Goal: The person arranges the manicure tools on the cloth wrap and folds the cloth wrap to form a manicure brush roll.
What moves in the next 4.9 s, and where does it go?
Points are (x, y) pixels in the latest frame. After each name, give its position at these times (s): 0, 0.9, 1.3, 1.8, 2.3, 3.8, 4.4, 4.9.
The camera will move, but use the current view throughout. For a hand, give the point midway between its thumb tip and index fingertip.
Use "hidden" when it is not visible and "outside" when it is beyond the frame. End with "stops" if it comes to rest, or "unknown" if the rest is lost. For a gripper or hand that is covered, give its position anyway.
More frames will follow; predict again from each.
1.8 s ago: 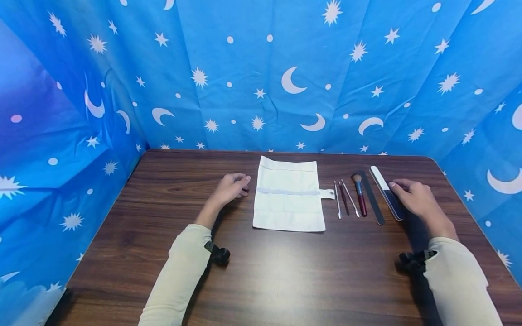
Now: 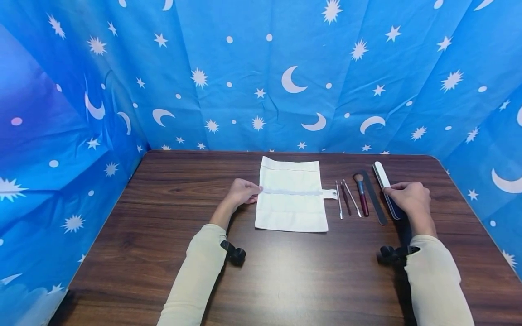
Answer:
white and grey nail buffer: (387, 189) (383, 182) (373, 174) (353, 169) (336, 166) (290, 161) (284, 163) (281, 166)
right hand: (392, 189) (388, 180) (373, 172) (354, 167) (339, 163) (295, 159) (289, 163) (285, 166)

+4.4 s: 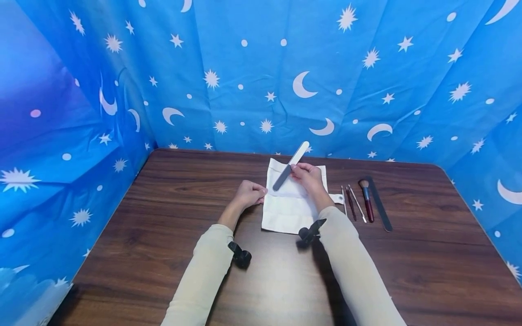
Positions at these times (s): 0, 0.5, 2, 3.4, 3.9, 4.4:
white and grey nail buffer: (291, 166) (287, 169) (275, 179) (275, 183) (273, 191) (273, 197)
right hand: (296, 166) (292, 169) (280, 178) (281, 167) (280, 177) (278, 185)

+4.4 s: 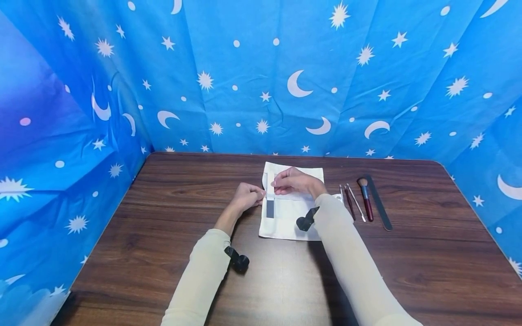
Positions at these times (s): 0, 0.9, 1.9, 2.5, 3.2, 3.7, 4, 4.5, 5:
left hand: (269, 194) (267, 193) (282, 196) stops
right hand: (276, 185) (298, 177) (344, 178) (379, 180) (382, 200) stops

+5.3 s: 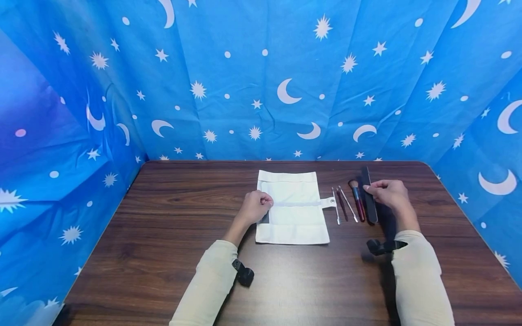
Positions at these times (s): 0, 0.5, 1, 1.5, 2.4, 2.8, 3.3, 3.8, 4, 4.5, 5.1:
black nail file: (369, 195) (344, 183) (318, 178) (298, 178) (291, 177) (289, 179) (281, 189) (280, 191) stops
right hand: (370, 187) (347, 176) (321, 172) (303, 174) (298, 174) (294, 176) (287, 185) (286, 182) (285, 180) (286, 174) (286, 179)

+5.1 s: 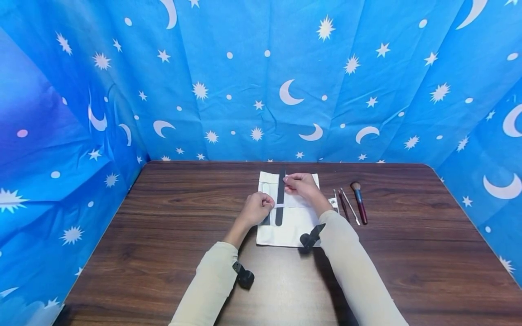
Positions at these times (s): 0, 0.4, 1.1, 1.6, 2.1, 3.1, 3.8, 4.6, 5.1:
black nail file: (281, 197) (280, 201) (279, 208) stops
left hand: (277, 205) (277, 204) (277, 205) (277, 205) (277, 205) (280, 197) (292, 205) stops
right hand: (287, 180) (286, 186) (285, 194) (286, 195) (308, 184) (365, 189) (361, 192) stops

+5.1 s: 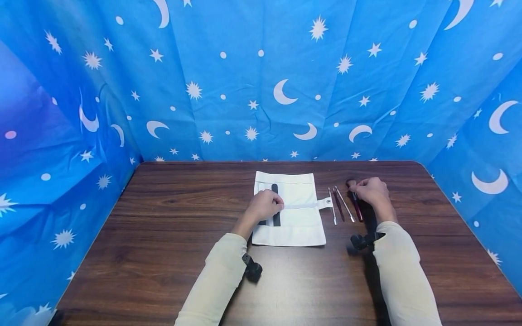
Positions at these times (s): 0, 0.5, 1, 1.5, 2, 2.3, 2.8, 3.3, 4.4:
red-handled brush: (356, 200) (347, 187) (321, 175) (299, 178) (291, 184) (289, 189) (288, 196) (288, 204) (288, 207)
right hand: (356, 191) (348, 173) (326, 163) (306, 168) (296, 173) (294, 177) (291, 185) (290, 193) (299, 192)

